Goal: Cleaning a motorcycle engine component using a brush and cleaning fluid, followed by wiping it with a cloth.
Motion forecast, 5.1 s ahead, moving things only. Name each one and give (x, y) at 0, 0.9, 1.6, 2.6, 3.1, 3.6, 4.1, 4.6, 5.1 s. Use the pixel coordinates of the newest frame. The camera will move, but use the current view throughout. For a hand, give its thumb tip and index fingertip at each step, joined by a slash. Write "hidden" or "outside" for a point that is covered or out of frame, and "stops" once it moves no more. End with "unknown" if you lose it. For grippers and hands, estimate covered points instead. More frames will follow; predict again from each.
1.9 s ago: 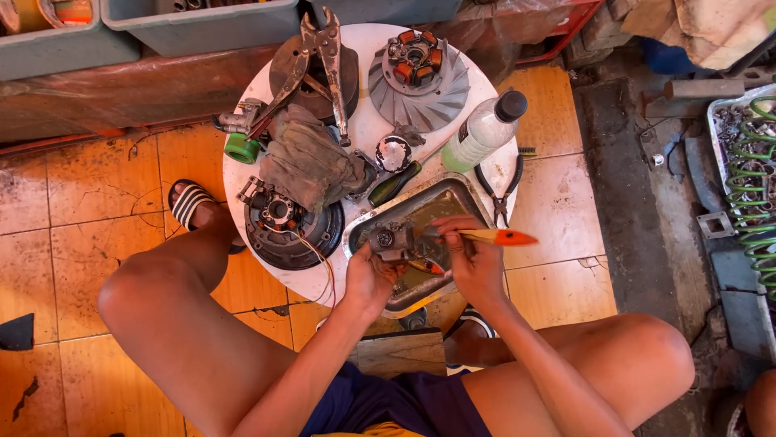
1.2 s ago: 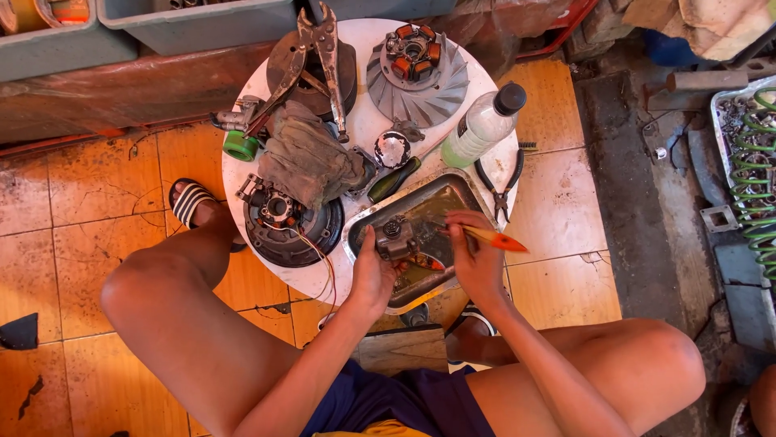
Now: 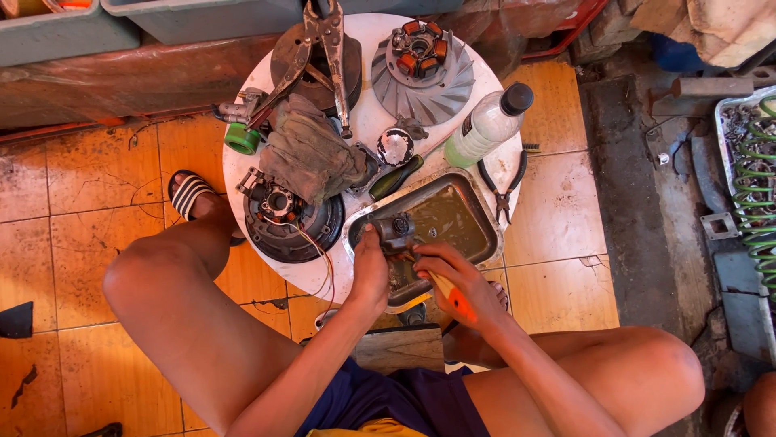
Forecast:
small grey metal carburetor: (394, 232) (406, 232) (420, 244) (400, 229) (410, 221) (409, 220) (407, 224) (427, 236) (430, 240)
paintbrush with orange-tipped wooden handle: (444, 286) (472, 261) (481, 217) (458, 268) (489, 242) (483, 262) (464, 234) (501, 241) (510, 234)
left hand: (366, 226)/(389, 231) (396, 230)/(405, 229) (411, 246)/(413, 261) (383, 221)/(396, 225) (388, 215)/(407, 222) (387, 212)/(405, 220) (385, 214)/(399, 215) (418, 238)/(418, 250) (421, 235)/(426, 250)
right hand: (418, 271)/(413, 270) (440, 244)/(432, 247) (460, 217)/(451, 227) (431, 248)/(423, 250) (452, 219)/(437, 223) (450, 237)/(434, 248) (455, 230)/(453, 229) (467, 226)/(456, 234) (474, 222)/(465, 233)

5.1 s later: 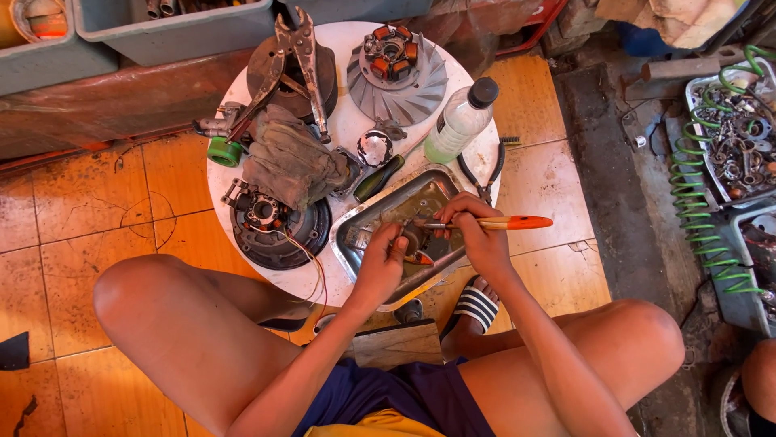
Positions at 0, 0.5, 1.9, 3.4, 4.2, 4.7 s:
small grey metal carburetor: (412, 235) (413, 232) (395, 231) (381, 221) (398, 233) (405, 245)
paintbrush with orange-tipped wooden handle: (487, 223) (490, 218) (460, 266) (454, 250) (458, 257) (458, 241)
left hand: (403, 232)/(410, 246) (395, 227)/(408, 240) (378, 237)/(380, 229) (361, 217)/(373, 219) (388, 223)/(397, 237) (402, 244)/(412, 253)
right hand: (453, 215)/(445, 226) (463, 208)/(454, 218) (427, 240)/(416, 256) (433, 223)/(419, 223) (427, 228)/(410, 233) (426, 224)/(415, 238)

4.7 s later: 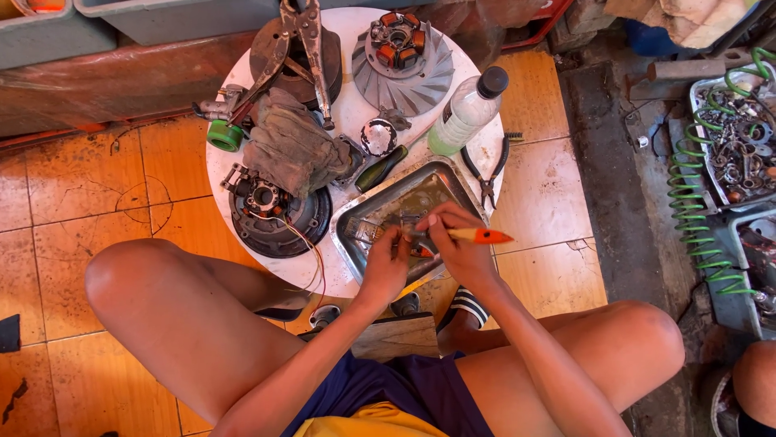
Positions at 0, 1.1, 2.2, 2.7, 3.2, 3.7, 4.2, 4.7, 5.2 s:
small grey metal carburetor: (409, 237) (408, 227) (401, 222) (408, 216) (431, 200) (387, 229) (368, 230) (373, 229) (377, 234)
paintbrush with orange-tipped wooden handle: (463, 234) (464, 238) (434, 250) (453, 233) (471, 227) (418, 256) (446, 226) (463, 251) (456, 256)
left hand: (405, 235)/(415, 245) (399, 226)/(411, 241) (377, 215)/(389, 215) (399, 235)/(406, 222) (379, 241)/(367, 200) (346, 221)/(382, 203) (325, 216)/(364, 203) (332, 214)/(374, 205) (335, 217)/(377, 217)
right hand: (432, 216)/(419, 230) (429, 215)/(421, 231) (398, 255)/(400, 200) (404, 250)/(406, 199) (418, 227)/(432, 187) (376, 251)/(389, 217) (430, 216)/(430, 213) (438, 220)/(421, 226) (427, 234)/(416, 245)

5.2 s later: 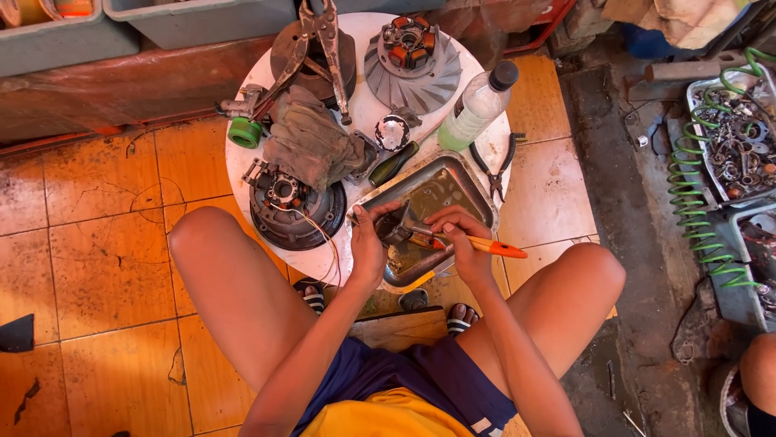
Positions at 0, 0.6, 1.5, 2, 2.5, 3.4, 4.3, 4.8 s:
paintbrush with orange-tipped wooden handle: (470, 242) (467, 248) (454, 260) (443, 271) (445, 254) (448, 255) (454, 255) (470, 238)
left hand: (352, 208)/(391, 209) (353, 213)/(390, 200) (363, 215)/(382, 195) (361, 218)/(377, 201) (354, 214)/(378, 195) (348, 217)/(382, 204) (345, 214)/(380, 197) (356, 217)/(396, 208)
right hand: (443, 221)/(431, 232) (442, 226)/(431, 235) (430, 236)/(418, 244) (421, 248)/(411, 256) (426, 233)/(411, 242) (431, 230)/(417, 235) (439, 230)/(423, 233) (455, 217)/(439, 228)

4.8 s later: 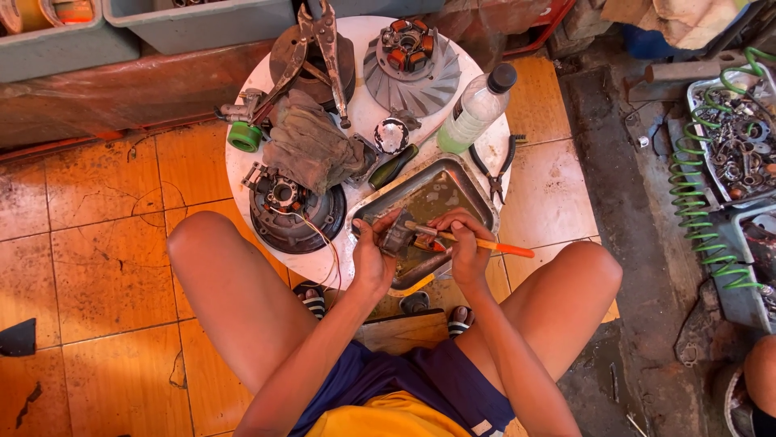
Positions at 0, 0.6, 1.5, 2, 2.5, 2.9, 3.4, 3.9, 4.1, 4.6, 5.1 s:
small grey metal carburetor: (395, 235) (398, 236) (395, 230) (407, 234) (417, 222) (413, 219) (410, 220) (409, 222) (410, 223) (407, 225) (417, 227)
paintbrush with orange-tipped wooden handle: (469, 240) (477, 244) (456, 253) (446, 245) (457, 233) (467, 219) (471, 218) (467, 245) (466, 245) (472, 224) (484, 220)
left hand: (356, 220)/(396, 211) (350, 220)/(397, 210) (346, 218)/(388, 207) (370, 205)/(409, 209) (391, 226)/(402, 217) (384, 215)/(398, 218) (390, 211)/(402, 217) (394, 214)/(406, 237) (394, 214)/(404, 242) (389, 212)/(396, 239) (395, 217)/(404, 243)
right hand: (455, 220)/(439, 230) (450, 225)/(438, 233) (433, 229)/(419, 216) (407, 259)/(414, 216) (438, 210)/(432, 212) (459, 196)/(446, 198) (456, 197)/(454, 209) (457, 226)/(426, 236) (449, 222)/(429, 231) (463, 203)/(441, 224) (481, 197)/(451, 214)

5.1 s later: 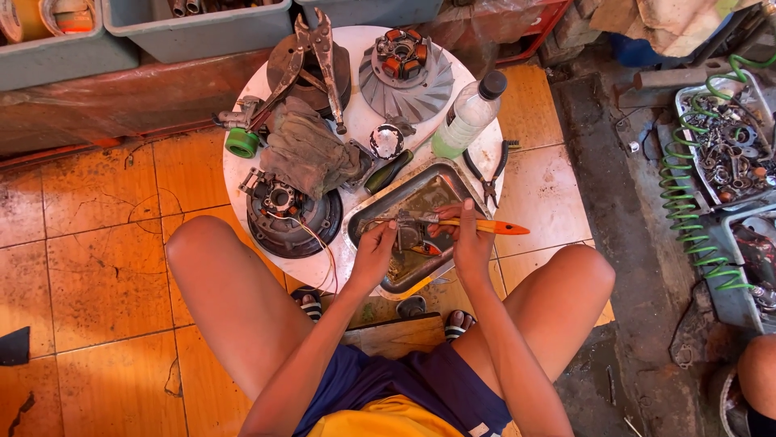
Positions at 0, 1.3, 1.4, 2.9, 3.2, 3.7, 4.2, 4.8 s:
small grey metal carburetor: (410, 232) (410, 235) (411, 233) (395, 228) (396, 226) (395, 225) (391, 224) (387, 220)
paintbrush with orange-tipped wooden handle: (475, 225) (475, 221) (478, 220) (444, 254) (447, 262) (439, 268) (436, 268) (424, 282)
left hand: (389, 222)/(397, 248) (396, 225)/(387, 255) (394, 225)/(385, 256) (379, 216)/(379, 250) (382, 216)/(379, 253) (382, 218)/(384, 254) (373, 218)/(375, 253) (365, 216)/(374, 245)
right hand: (472, 202)/(443, 219) (472, 200)/(447, 223) (475, 198)/(449, 220) (427, 233)/(415, 244) (430, 243)/(414, 251) (417, 246)/(406, 255) (416, 244)/(406, 256) (397, 262)/(398, 265)

